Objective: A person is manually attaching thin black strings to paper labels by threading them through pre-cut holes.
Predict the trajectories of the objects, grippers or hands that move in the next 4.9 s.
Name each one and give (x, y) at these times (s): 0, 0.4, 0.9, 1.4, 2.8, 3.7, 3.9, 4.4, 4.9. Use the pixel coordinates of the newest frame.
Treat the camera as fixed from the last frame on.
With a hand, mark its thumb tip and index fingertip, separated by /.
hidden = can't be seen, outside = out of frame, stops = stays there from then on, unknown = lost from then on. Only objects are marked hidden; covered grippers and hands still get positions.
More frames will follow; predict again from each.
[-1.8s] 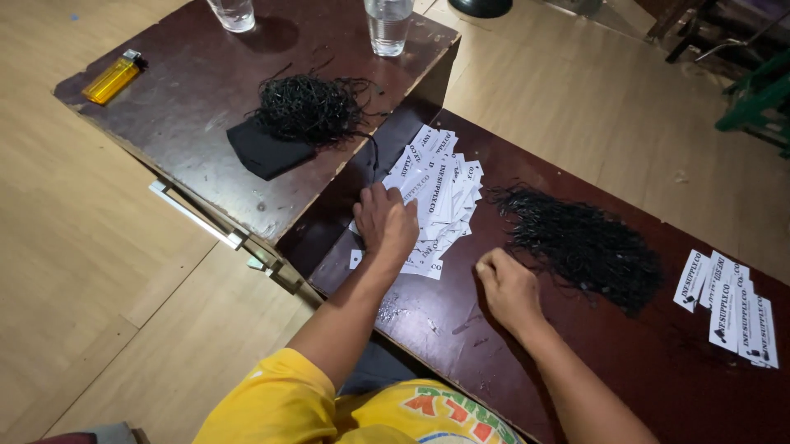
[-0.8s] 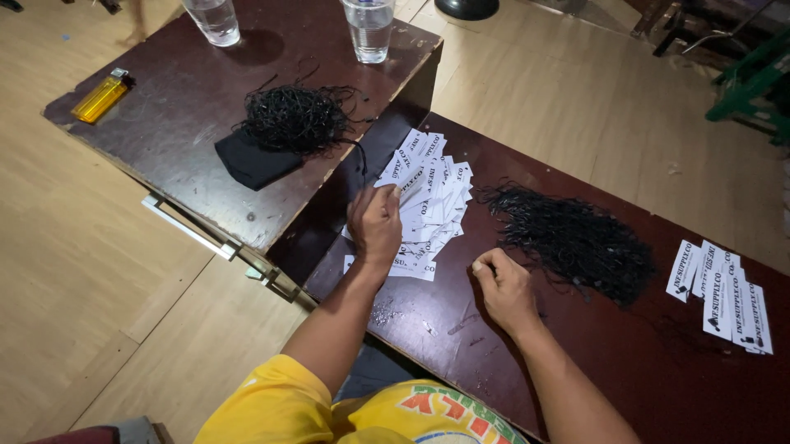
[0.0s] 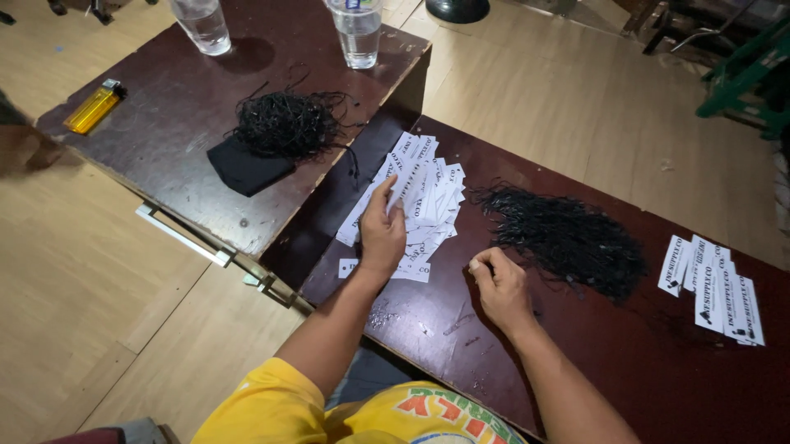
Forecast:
white printed paper label: (401, 187) (476, 215) (545, 269) (530, 266) (524, 313) (520, 316) (520, 314) (506, 314) (563, 259)
thin black string: (469, 270) (513, 251) (573, 277) (545, 282) (547, 287) (542, 284) (542, 284) (529, 282) (536, 275)
left hand: (397, 203)/(396, 177) (460, 232)/(462, 210) (525, 258)/(535, 235) (532, 258)/(537, 228) (536, 284)/(547, 281) (535, 287)/(536, 287) (536, 286)/(535, 287) (527, 278)/(529, 284) (521, 255)/(520, 260)
right hand: (477, 260)/(474, 268) (521, 244)/(520, 245) (580, 272)/(579, 272) (547, 280)/(545, 279) (549, 284)/(550, 292) (547, 290)/(548, 301) (546, 291)/(547, 300) (533, 296)/(537, 276) (559, 285)/(560, 285)

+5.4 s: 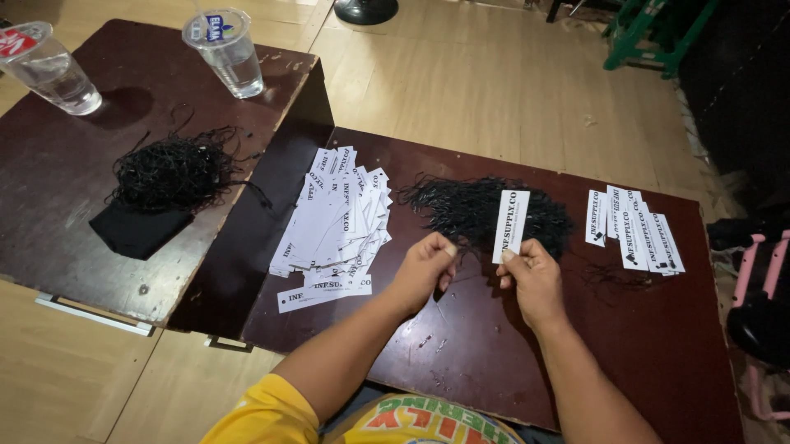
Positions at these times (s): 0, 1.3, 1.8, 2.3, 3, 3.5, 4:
white printed paper label: (511, 227) (519, 224) (541, 217) (540, 216) (644, 217) (671, 247) (672, 239)
thin black string: (475, 258) (487, 272) (509, 277) (528, 267) (611, 262) (625, 273) (624, 276)
left hand: (453, 249)/(450, 255) (469, 286)/(463, 290) (482, 303)/(479, 304) (470, 273)/(474, 269) (463, 257)/(468, 246) stops
right hand: (505, 253)/(509, 256) (513, 247)/(516, 253) (539, 242)/(540, 243) (539, 242)/(541, 242) (634, 244)/(645, 236) (666, 259)/(678, 254) (660, 271)/(660, 262)

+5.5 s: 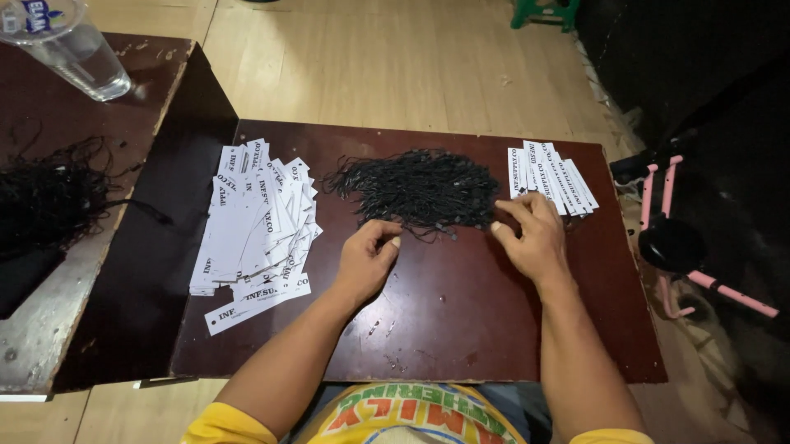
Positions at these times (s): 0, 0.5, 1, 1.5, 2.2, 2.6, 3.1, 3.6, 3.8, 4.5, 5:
thin black string: hidden hidden (444, 232) (450, 234) (444, 229) (444, 234) (454, 226) (450, 218) (445, 222) (430, 259) (431, 264)
left hand: (395, 241)/(400, 232) (397, 242)/(401, 232) (399, 242)/(402, 232) (399, 242)/(403, 232) (428, 245)/(433, 225) (438, 237)/(433, 236) (417, 224)/(417, 223) (388, 211)/(388, 212) (388, 209)/(388, 210) (433, 256)/(437, 231) (431, 253)/(432, 239)
right hand: (495, 226)/(499, 207) (446, 244)/(446, 224) (451, 241)/(454, 234) (453, 238)/(466, 239) (457, 227)/(457, 224) (453, 232)/(450, 231) (488, 216)/(488, 215) (505, 210)/(507, 208) (492, 219)/(494, 218) (430, 265)/(428, 258) (439, 250)/(438, 256)

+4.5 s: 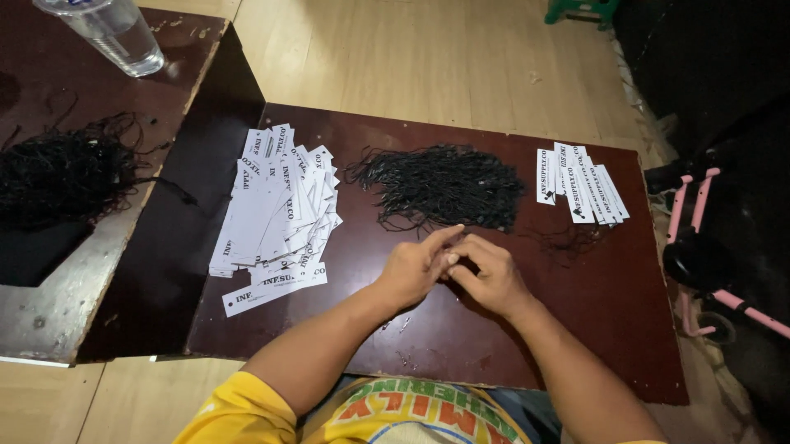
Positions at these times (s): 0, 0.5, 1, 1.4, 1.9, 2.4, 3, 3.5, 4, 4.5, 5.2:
thin black string: (448, 259) (449, 263) (456, 243) (449, 248) (449, 255) (407, 288) (351, 259) (357, 253) (411, 225) (462, 234) (459, 235)
white printed paper label: hidden hidden hidden hidden hidden hidden hidden (250, 210) (381, 213) (436, 234) (433, 246)
left hand: (451, 255)/(458, 230) (450, 253)/(452, 238) (444, 245)/(433, 243) (445, 246)/(434, 241) (443, 243)/(439, 239) (325, 234)/(319, 222) (267, 236)/(247, 236) (255, 232)/(247, 221) (366, 231)/(368, 225) (441, 209)/(453, 220) (440, 235)/(453, 216)
right hand: (448, 265)/(447, 258) (458, 250)/(456, 256) (480, 231)/(476, 237) (457, 242)/(461, 246) (457, 254)/(457, 255) (409, 285)/(414, 288) (354, 250)/(356, 254) (360, 238)/(361, 245) (412, 217)/(413, 220) (464, 228)/(462, 230) (460, 227)/(459, 232)

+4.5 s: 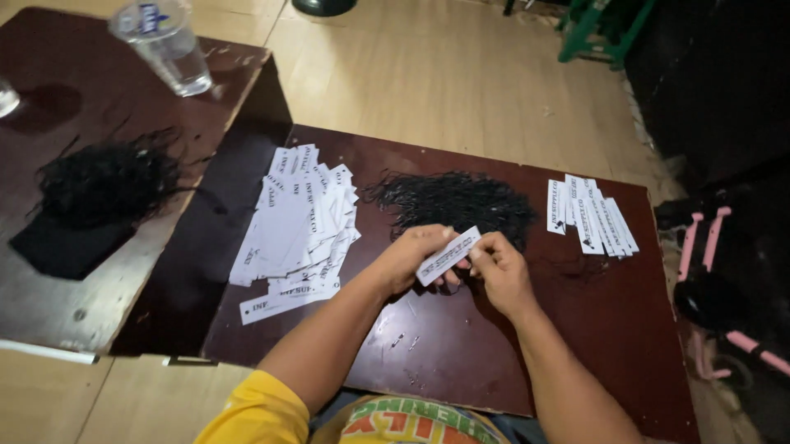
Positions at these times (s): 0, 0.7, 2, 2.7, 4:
thin black string: (473, 257) (470, 257) (458, 256) (453, 255) (448, 253)
white printed paper label: (448, 255) (445, 266) (443, 290) (449, 284) (485, 273)
left hand: (455, 231)/(466, 242) (452, 256)/(465, 238) (455, 255)/(456, 255) (451, 253)/(453, 257) (438, 252)/(439, 250)
right hand: (476, 251)/(473, 253) (471, 249)/(471, 254) (461, 256)/(461, 262) (462, 258)/(458, 260) (448, 269)/(456, 245)

